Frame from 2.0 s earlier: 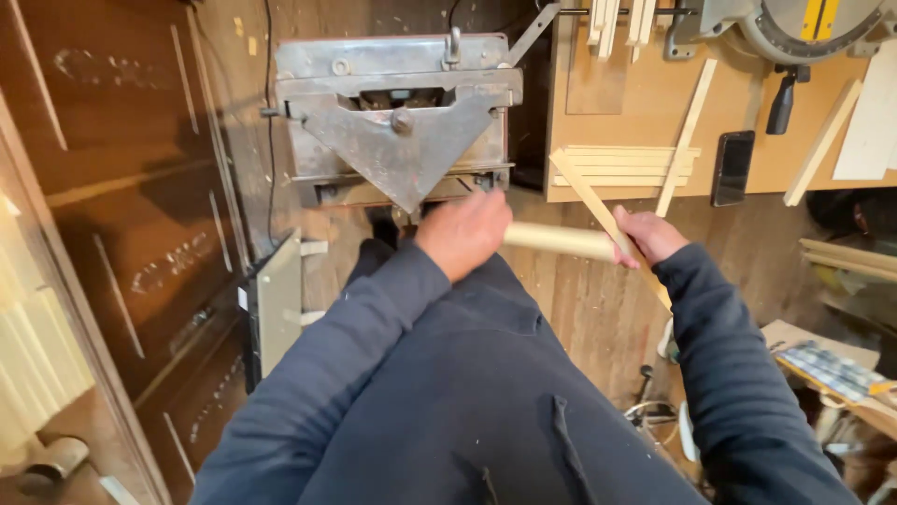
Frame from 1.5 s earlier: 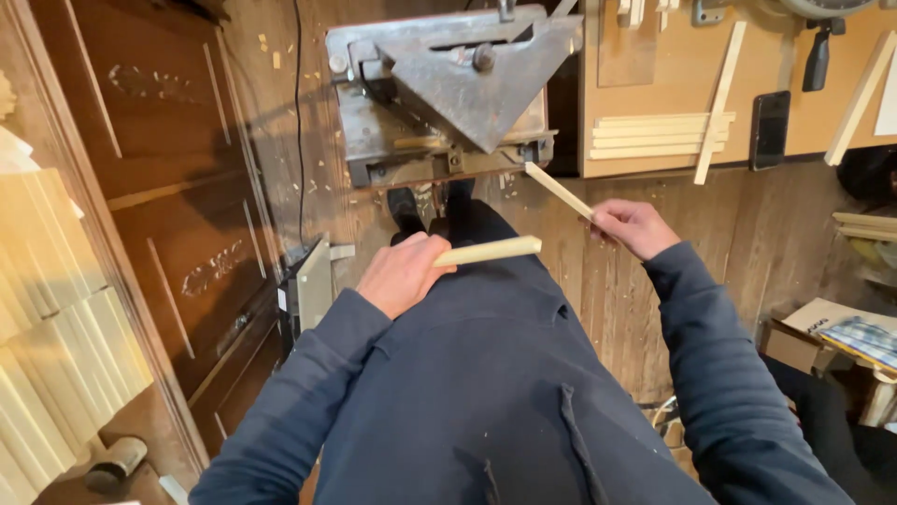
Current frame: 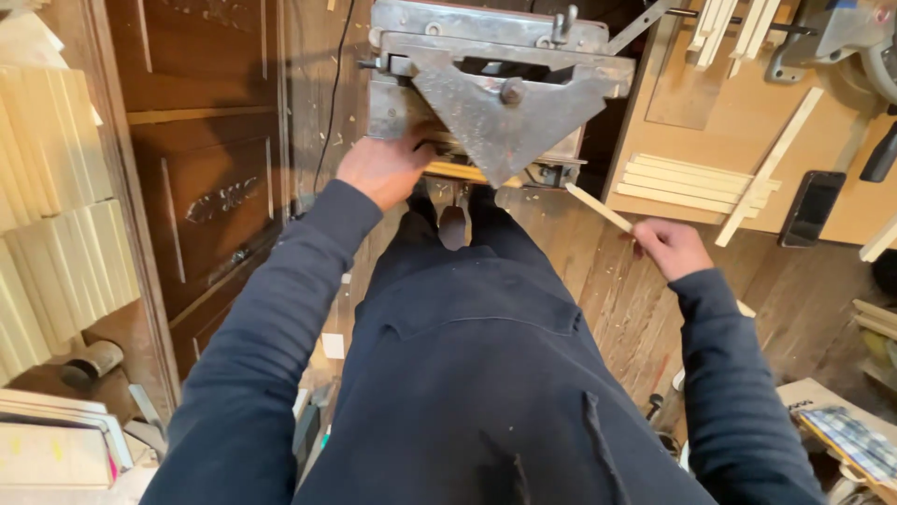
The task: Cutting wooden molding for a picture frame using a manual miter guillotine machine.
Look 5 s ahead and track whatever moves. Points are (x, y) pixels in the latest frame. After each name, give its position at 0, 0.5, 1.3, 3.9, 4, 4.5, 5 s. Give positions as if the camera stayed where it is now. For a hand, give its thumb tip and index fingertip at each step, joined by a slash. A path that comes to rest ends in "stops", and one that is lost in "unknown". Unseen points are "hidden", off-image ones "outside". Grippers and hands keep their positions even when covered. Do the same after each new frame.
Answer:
short pale wooden strip: (462, 173) (466, 153) (476, 247) (708, 117) stops
long thin wooden strip: (648, 238) (592, 273) (522, 283) hidden hidden hidden hidden
left hand: (413, 163)/(421, 155) (414, 153)/(414, 149) (435, 268)/(439, 250) unknown
right hand: (637, 232)/(627, 242) (597, 273)/(583, 280) (504, 280)/(514, 233) unknown

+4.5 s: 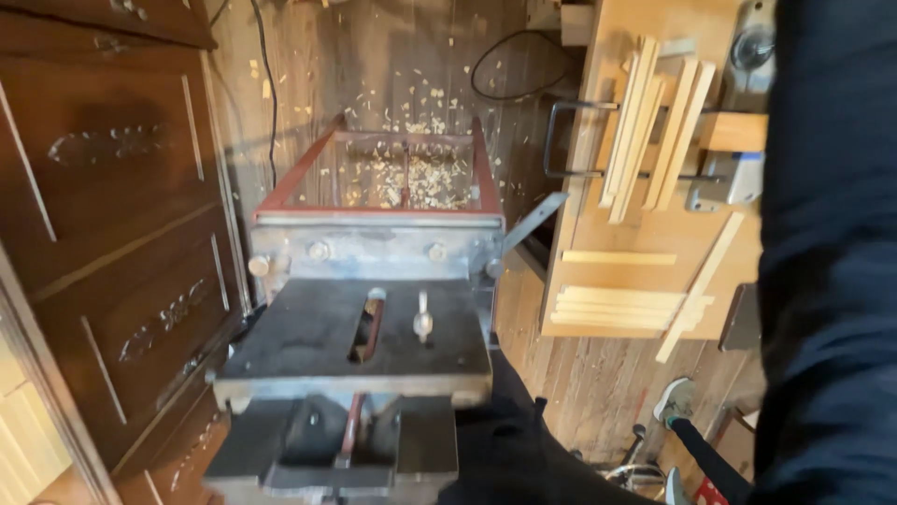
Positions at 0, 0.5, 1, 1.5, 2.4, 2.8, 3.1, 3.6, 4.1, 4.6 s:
long thin wooden strip: hidden hidden (694, 416) (620, 320) (597, 412) (617, 384) (580, 365) (664, 343) (616, 340) (619, 336)
wide tan wooden molding: hidden hidden (579, 356) (522, 342) (539, 431) (534, 377) (521, 362) (540, 349) (526, 342) (529, 339)
left hand: (405, 470)/(387, 447) (418, 453)/(402, 450) outside (467, 427)/(468, 394) (512, 464)/(518, 453) (473, 405)/(474, 385) (479, 384)/(480, 355) (469, 363)/(471, 337) (482, 358)/(478, 329) (484, 352)/(484, 329)

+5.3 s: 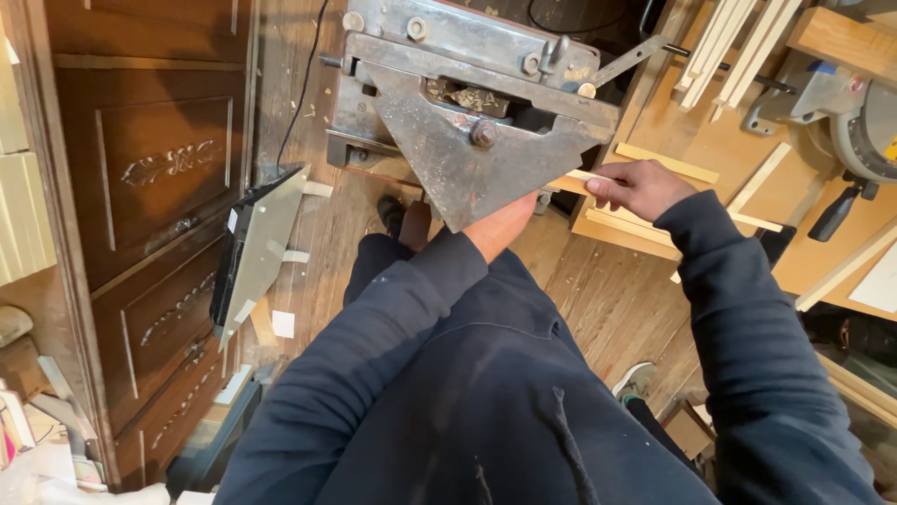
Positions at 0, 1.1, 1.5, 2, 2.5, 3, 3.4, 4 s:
left hand: (524, 187)/(534, 158) (513, 176)/(526, 166) (523, 194)/(522, 176) (525, 200)/(521, 175) (528, 203)/(520, 173) (529, 197)/(524, 173) (528, 194)/(528, 174) (524, 191)/(523, 166)
right hand: (590, 181)/(589, 186) (579, 171)/(578, 185) (583, 186)/(580, 194) (583, 185)/(577, 184) (584, 189)/(576, 190) (583, 188)/(574, 186) stops

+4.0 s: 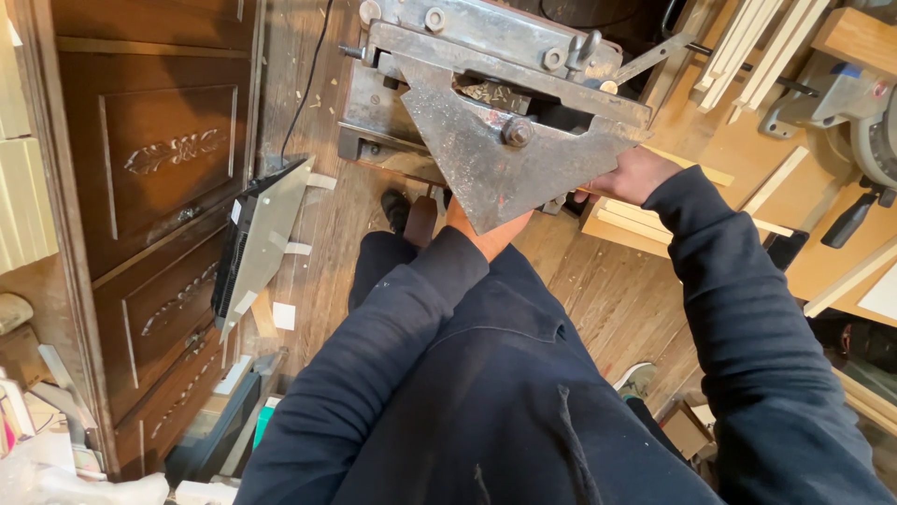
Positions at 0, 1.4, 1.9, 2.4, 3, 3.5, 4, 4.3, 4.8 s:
long thin wooden strip: (673, 196) (652, 183) (642, 181) (641, 183) (638, 194) (633, 183) (743, 219) (745, 220) (734, 213)
wide tan wooden molding: hidden (573, 186) (565, 185) (555, 181) (548, 182) (544, 173) (586, 195) (574, 181) (571, 178)
left hand: (529, 189)/(528, 163) (529, 180)/(530, 156) (479, 163)/(496, 142) (480, 164)/(486, 142) (502, 194)/(497, 184) (506, 183)/(501, 168) (504, 180)/(509, 150) stops
right hand: (585, 183)/(576, 183) (567, 173)/(556, 168) (558, 170)/(548, 166) (562, 165)/(561, 162) (554, 167)/(557, 177) (552, 159)/(560, 174) (697, 169)/(686, 202) (697, 178)/(684, 210) (683, 207)/(689, 195)

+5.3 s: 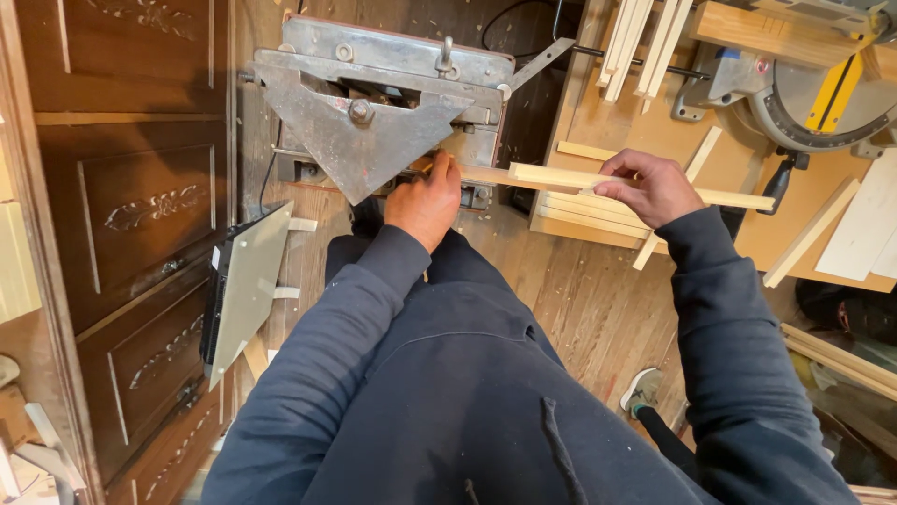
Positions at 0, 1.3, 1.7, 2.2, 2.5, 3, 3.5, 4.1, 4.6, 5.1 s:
long thin wooden strip: (642, 188) (619, 175) (613, 196) (617, 340) (665, 320) (690, 296) (651, 276) (526, 309) (406, 320) (380, 315)
wide tan wooden molding: (498, 177) (500, 176) (524, 190) (661, 244) (697, 235) (711, 201) stops
pale flat wooden strip: (676, 201) (676, 201) (676, 201) (676, 201) (676, 201) (676, 201) (683, 191) (401, 343) (219, 340) (227, 327)
left hand: (444, 185)/(445, 166) (446, 182)/(448, 164) (440, 186)/(445, 178) (360, 270)/(363, 251) (354, 259)/(352, 241) (380, 259)/(373, 244) (393, 256)/(383, 252) (333, 292)/(356, 279) (156, 285)/(173, 267) (233, 279)/(243, 263)
right hand: (598, 188)/(606, 177) (592, 175)/(603, 167) (571, 212)/(581, 196) (638, 309)/(628, 303) (682, 284)/(677, 283) (702, 254)/(697, 264) (647, 248)/(646, 251) (501, 326)/(501, 311) (387, 328)/(383, 308) (344, 323)/(334, 277)

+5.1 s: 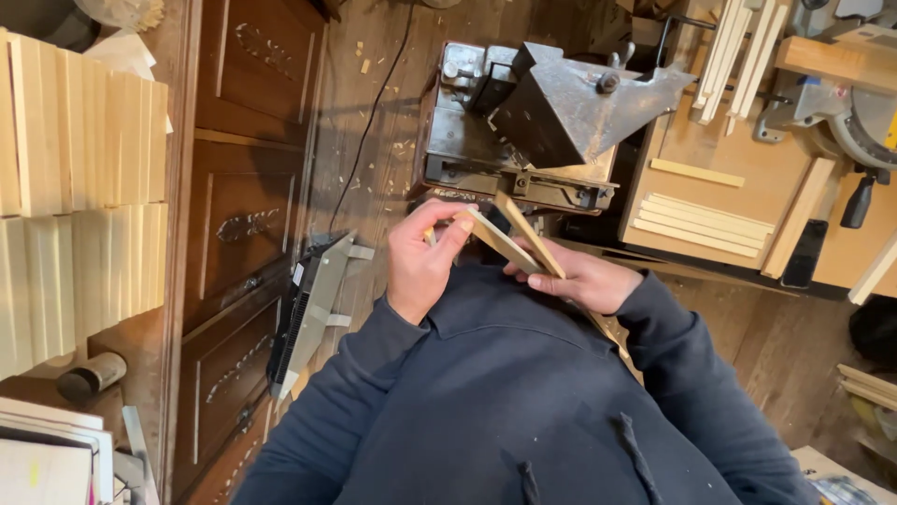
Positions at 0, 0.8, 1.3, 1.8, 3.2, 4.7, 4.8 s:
long thin wooden strip: (563, 278) (567, 240) (551, 248) (550, 255) (505, 234) (458, 213) (462, 207)
pale flat wooden strip: (505, 245) (487, 235) (483, 232) (473, 222) (473, 223) (441, 217) (445, 220)
left hand: (467, 221)/(471, 210) (442, 194)/(447, 187) (437, 187)/(441, 176) (442, 195)/(444, 181) (442, 193)/(437, 172) (396, 191)/(394, 177) (394, 188)/(391, 175)
right hand: (531, 284)/(509, 246) (534, 245)/(537, 216) (531, 256)/(539, 226) (506, 263)/(520, 228) (498, 228)/(490, 210) (500, 268)/(466, 240) (503, 255)/(475, 230)

